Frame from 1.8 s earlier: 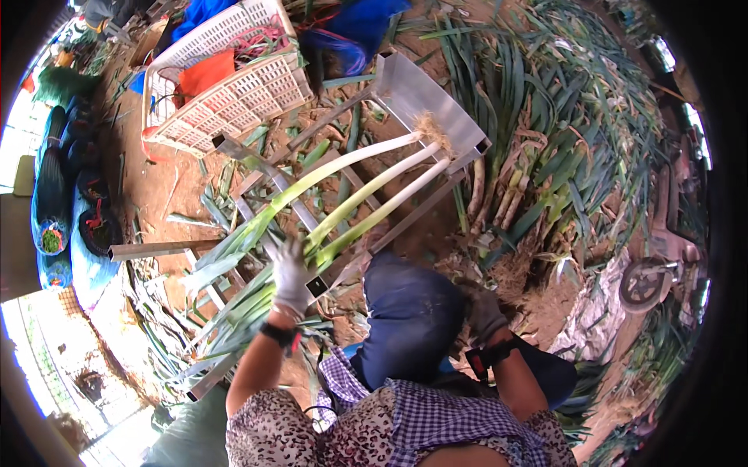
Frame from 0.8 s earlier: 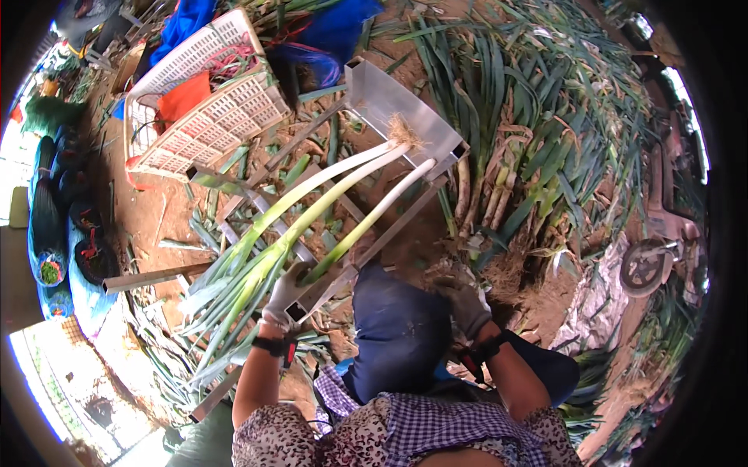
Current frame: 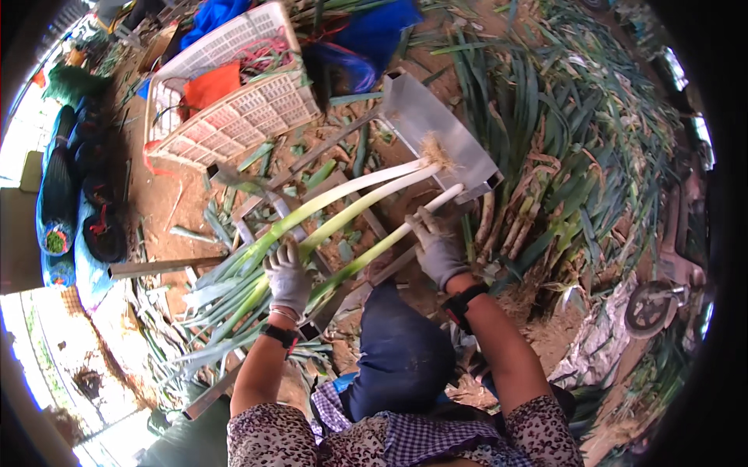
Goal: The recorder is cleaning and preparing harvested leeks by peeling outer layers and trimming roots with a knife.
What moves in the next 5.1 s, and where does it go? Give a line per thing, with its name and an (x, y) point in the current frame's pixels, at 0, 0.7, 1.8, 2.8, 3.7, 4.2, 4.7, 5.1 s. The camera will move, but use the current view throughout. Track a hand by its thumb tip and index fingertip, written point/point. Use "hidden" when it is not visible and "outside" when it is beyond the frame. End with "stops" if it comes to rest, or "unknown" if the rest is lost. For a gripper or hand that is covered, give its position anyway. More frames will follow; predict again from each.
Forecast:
curved peeled leek: (292, 218) (292, 218) (324, 230) (343, 253) (336, 250) (345, 246) (347, 243) (358, 234)
peeled leek with thick green neck: (325, 231) (353, 255) (359, 255) (352, 264) (345, 258) (356, 252) (360, 250) (369, 244)
slender peeled leek: (356, 265) (365, 262) (367, 263) (361, 271) (355, 266) (365, 260) (370, 256) (376, 252)
left hand: (299, 264)/(287, 238) (317, 284)/(322, 268) (294, 242)/(285, 235) (326, 268)/(328, 250) (323, 264)/(322, 245) (318, 269)/(320, 248) (314, 266)/(313, 248) (315, 260)/(311, 240)
right hand: (417, 242)/(405, 217) (423, 232)/(409, 203) (419, 231)/(409, 208) (373, 230)/(379, 218) (382, 219)/(387, 190) (408, 195)/(413, 176) (485, 150)/(496, 130) (469, 313)/(474, 303)

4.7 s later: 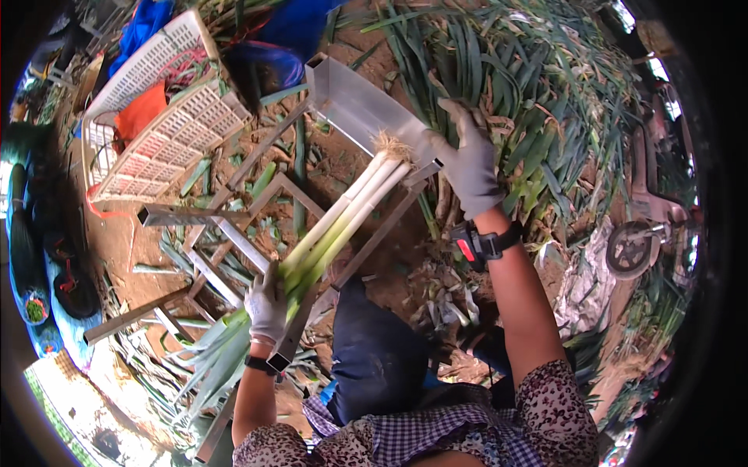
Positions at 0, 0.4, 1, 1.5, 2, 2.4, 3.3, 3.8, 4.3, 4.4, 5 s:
curved peeled leek: (300, 250) (312, 237) (294, 244) stops
large leek with broad leaves: hidden hidden hidden (583, 194) (581, 188) (591, 213) (634, 383) (621, 293) (625, 305) (629, 303) (618, 344)
left hand: (273, 280)/(268, 261) (274, 272)/(266, 252) (283, 438)/(262, 369) (535, 214)/(539, 215) (533, 211)/(536, 213) (533, 208)/(533, 207) (543, 229)/(547, 231) (553, 202)/(553, 195) (559, 215)/(564, 214) (557, 215)/(564, 216) (559, 215)/(552, 204)
right hand: (429, 127)/(439, 102) (443, 294)/(447, 283) (555, 398)/(554, 384) (480, 226)/(485, 224) (501, 221)/(493, 219) (497, 258)/(512, 248) (525, 420)/(554, 399) (498, 293)/(489, 293) (512, 278)/(503, 278) (498, 303)/(490, 296) (502, 296)/(508, 268)

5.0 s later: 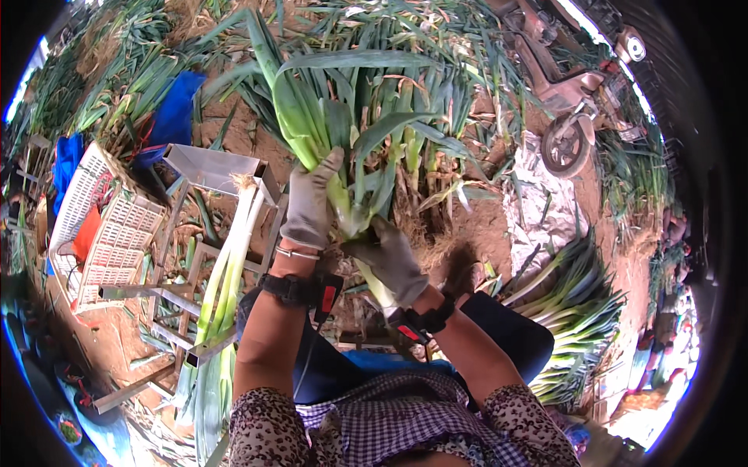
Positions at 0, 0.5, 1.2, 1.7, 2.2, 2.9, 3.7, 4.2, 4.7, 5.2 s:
large leek with broad leaves: (340, 201) (335, 205) (303, 145) (333, 179) (310, 162) (294, 171) (324, 167) (334, 182) (314, 185) (328, 181)
strip of outer leek leaf: hidden hidden hidden hidden hidden hidden hidden (378, 262) (420, 309) (384, 307)
left hand: (326, 146)/(335, 143) (329, 155)/(336, 149) (303, 155)/(307, 144) (325, 158)/(327, 153) (300, 143)/(305, 142) (263, 145)/(295, 116) (341, 150)/(335, 135) (339, 156)/(329, 147) (308, 152)/(302, 147) (353, 165)/(351, 165)
right hand: (341, 243)/(346, 219) (353, 220)/(348, 209) (335, 230)/(346, 202) (345, 229)/(362, 209) (375, 235)/(381, 227) (359, 246)/(368, 222) (357, 211)/(368, 183) (359, 220)/(363, 210) (419, 325)/(432, 305) (376, 283)/(374, 281)

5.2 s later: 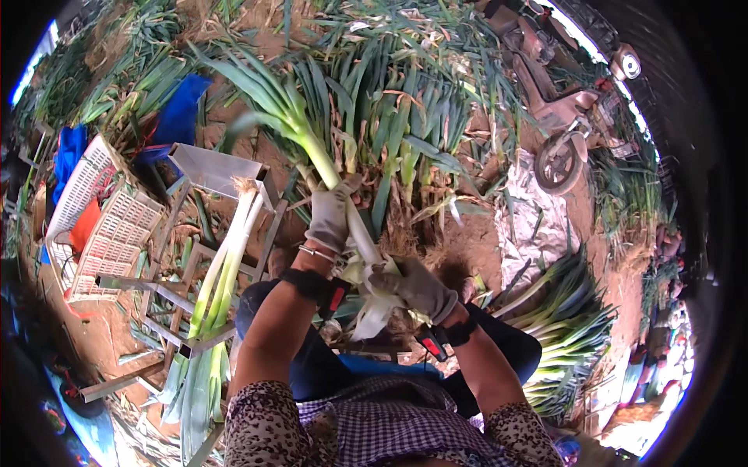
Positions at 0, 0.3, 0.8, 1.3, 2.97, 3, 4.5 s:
large leek with broad leaves: (332, 181) (318, 187) (317, 177) (322, 168) (348, 180) (349, 178) (389, 177)
strip of outer leek leaf: (376, 306) (392, 298) (472, 363) hidden hidden hidden hidden
left hand: (353, 173)/(351, 173) (341, 174)/(335, 176) (323, 163)/(321, 165) (342, 155)/(348, 154) (341, 157)/(338, 157) (347, 157)/(344, 157) (338, 164)/(354, 134)
right hand: (370, 282)/(367, 283) (397, 319)/(403, 313) (475, 378)/(476, 360) (410, 296)/(406, 291) (431, 307)/(444, 272) (425, 297)/(436, 262) (362, 145)/(370, 116)

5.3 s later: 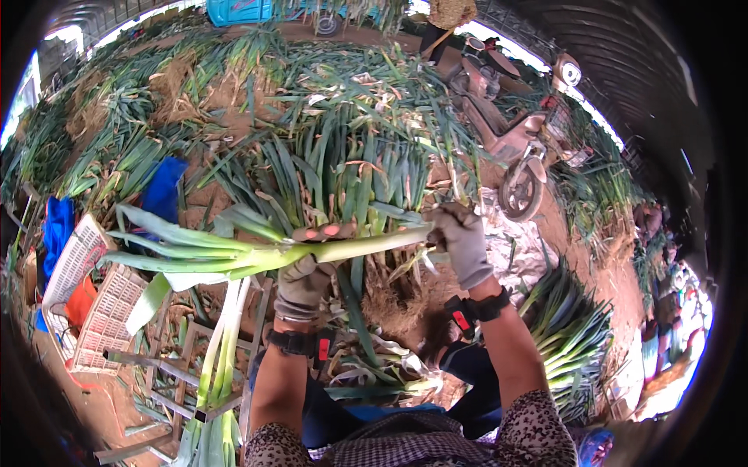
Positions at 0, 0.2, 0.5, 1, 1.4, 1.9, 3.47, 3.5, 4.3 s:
large leek with broad leaves: (316, 252) (316, 253) (338, 257) (415, 310) (396, 358) (428, 365) (370, 322) (368, 317) (343, 299)
left hand: (310, 261)/(310, 231) (287, 263)/(287, 235) (295, 266)/(295, 238) (378, 326)/(374, 294) (384, 363)/(382, 342) (411, 380)/(414, 357) (318, 329)/(315, 304) (314, 324)/(310, 299) (298, 304)/(297, 282)
right hand: (434, 214)/(432, 216) (516, 201)/(510, 203) (564, 251)/(559, 251) (440, 291)/(441, 259) (440, 336)/(442, 310) (492, 350)/(491, 335) (572, 290)/(564, 292) (574, 291)/(566, 293) (581, 280)/(581, 275)

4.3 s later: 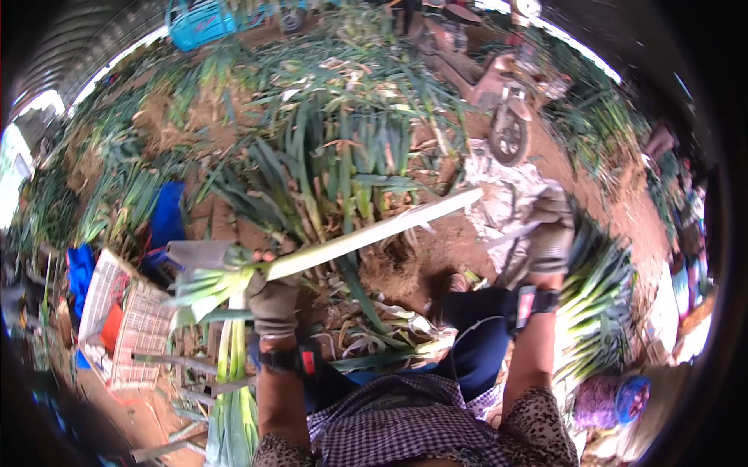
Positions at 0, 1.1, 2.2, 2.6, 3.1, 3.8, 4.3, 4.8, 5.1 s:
large leek with broad leaves: (298, 262) (340, 253) (360, 239) (339, 258) (376, 274) (393, 287) (400, 253) (415, 264) (420, 260)
left hand: (257, 271)/(255, 253) (313, 252)/(322, 239) (320, 234)/(320, 228) (310, 250)/(313, 248) (321, 273)/(322, 271) (324, 303)/(332, 294) (337, 239)/(362, 214) (364, 248)/(362, 222) (360, 249)/(359, 232)
right hand: (552, 204)/(550, 199) (505, 283)/(505, 265) (542, 310)/(540, 300) (535, 294)/(524, 300) (490, 324)/(492, 325) (501, 332)/(508, 327) (519, 332)/(535, 314) (538, 293)/(547, 277) (434, 281)/(440, 250)

